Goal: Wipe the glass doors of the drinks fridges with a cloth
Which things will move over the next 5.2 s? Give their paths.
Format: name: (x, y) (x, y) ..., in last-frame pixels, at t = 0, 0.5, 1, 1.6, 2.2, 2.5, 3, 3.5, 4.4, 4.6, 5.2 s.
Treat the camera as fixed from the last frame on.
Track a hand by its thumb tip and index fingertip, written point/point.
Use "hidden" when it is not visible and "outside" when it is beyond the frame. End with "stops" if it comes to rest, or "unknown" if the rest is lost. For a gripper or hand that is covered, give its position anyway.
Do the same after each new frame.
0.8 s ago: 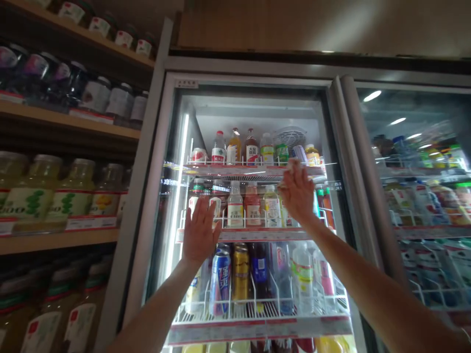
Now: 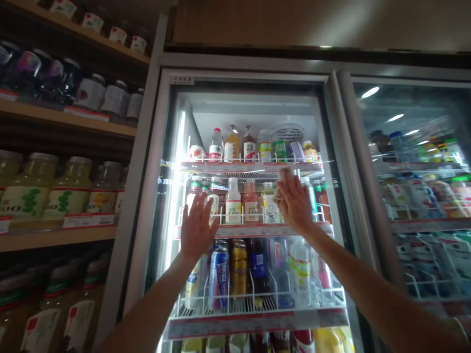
small pale cleaning cloth: (285, 183) (288, 197) (320, 177) (280, 195) (271, 200) (260, 197) hidden hidden hidden (261, 254) (233, 217)
left hand: (217, 218)/(213, 198) (216, 218)/(213, 197) (216, 218)/(212, 199) (224, 218)/(222, 199) (297, 204)/(290, 187) (276, 212)/(274, 194) (318, 201)/(317, 185) (323, 248)/(326, 229) (266, 264)/(276, 244) (262, 261)/(270, 239) (258, 241)/(255, 218)
right hand: (287, 197)/(282, 183) (294, 211)/(285, 196) (306, 197)/(303, 182) (282, 206)/(287, 186) (315, 204)/(323, 185) (328, 207)/(334, 187) (363, 202)/(365, 177) (359, 227)/(357, 206) (297, 244)/(296, 225) (298, 243)/(296, 225) unknown

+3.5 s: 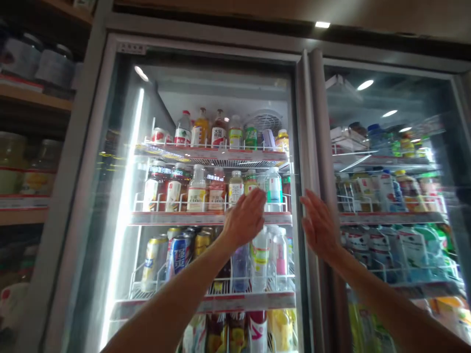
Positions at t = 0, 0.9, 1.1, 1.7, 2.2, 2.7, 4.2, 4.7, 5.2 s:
small pale cleaning cloth: hidden hidden (203, 242) (176, 204) (198, 232) (152, 200) (191, 194) (176, 174) (222, 215)
left hand: (268, 238)/(274, 219) (208, 251)/(221, 233) (204, 249)/(214, 227) (202, 229)/(199, 206) (195, 241)/(197, 217) (176, 219)/(169, 198) (195, 210)/(197, 188) (198, 188)/(193, 167) (268, 193)/(273, 175)
right hand: (302, 218)/(301, 197) (245, 233)/(241, 214) (245, 232)/(240, 215) unknown

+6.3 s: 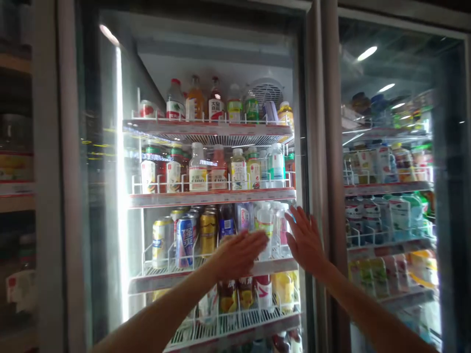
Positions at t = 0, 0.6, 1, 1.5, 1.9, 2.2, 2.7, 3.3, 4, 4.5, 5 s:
small pale cleaning cloth: (255, 241) (225, 265) (200, 249) (154, 219) (162, 214) (122, 196) (186, 173) (214, 152) (275, 166) (231, 187) (229, 210)
left hand: (254, 257)/(266, 240) (220, 272)/(234, 254) (197, 265)/(211, 246) (171, 238)/(169, 214) (167, 224)/(169, 200) (150, 206)/(135, 183) (200, 185)/(191, 160) (158, 180)/(140, 155) (162, 181)/(143, 157) (187, 211)/(179, 190) (188, 213)/(183, 192)
right hand: (289, 230)/(286, 212) (255, 249)/(246, 231) (237, 252)/(226, 234) (221, 239)/(211, 221) (211, 214)/(201, 193) (211, 215)/(200, 195) (240, 194)/(239, 172) (215, 174)/(213, 153) (260, 182)/(259, 165) (229, 208)/(226, 193) (235, 228)/(229, 214)

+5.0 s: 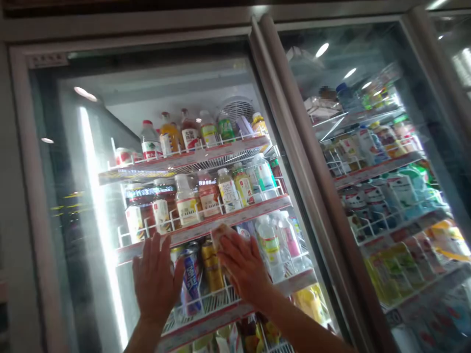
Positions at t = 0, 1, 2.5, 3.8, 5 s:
small pale cleaning cloth: (223, 240) (207, 286) (262, 221) (209, 196) (164, 190)
left hand: (181, 256)/(168, 237) (159, 311)/(142, 294) (139, 288)/(119, 270) unknown
right hand: (234, 260)/(224, 246) (208, 313)/(198, 292) (259, 239)/(253, 221) (211, 220)/(204, 202) (170, 210)/(159, 192)

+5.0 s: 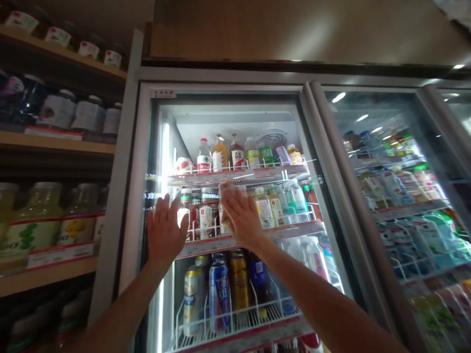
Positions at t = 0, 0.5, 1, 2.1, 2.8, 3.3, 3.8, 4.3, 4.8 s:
small pale cleaning cloth: (227, 198) (253, 173) (296, 161) (283, 188) (225, 262) (238, 289) (237, 313) (261, 312) (286, 324)
left hand: (185, 216)/(177, 198) (190, 209)/(182, 193) (190, 208)/(182, 192) (194, 231)/(188, 210) (194, 254)/(186, 229) (194, 274)/(184, 248) (198, 315)/(187, 291) (199, 344)/(189, 317) outside/(193, 324)
right hand: (229, 216)/(223, 199) (250, 188)/(248, 173) (285, 170)/(286, 158) (238, 229)/(230, 209) (231, 290)/(223, 268) (246, 320)/(233, 303) (243, 347)/(227, 330) (268, 342)/(257, 317) (285, 349)/(281, 318)

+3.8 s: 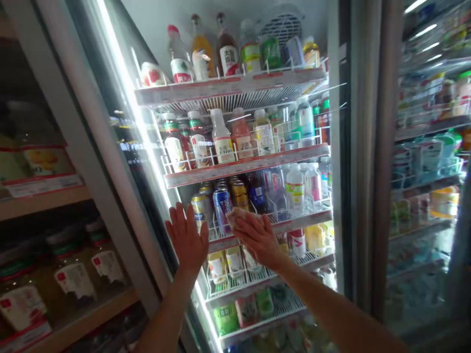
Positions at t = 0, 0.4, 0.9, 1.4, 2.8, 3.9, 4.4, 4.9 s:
small pale cleaning cloth: (238, 220) (260, 217) (280, 223) hidden (230, 245) (297, 228) (286, 254) (301, 251)
left hand: (205, 223)/(189, 207) (209, 239)/(196, 224) (214, 244)/(201, 228) (221, 251)/(207, 233) (216, 254)/(207, 237) (210, 250)/(202, 236) (238, 260)/(220, 248) (253, 274)/(240, 262)
right hand: (245, 238)/(231, 230) (264, 234)/(256, 220) (278, 237)/(276, 220) unknown

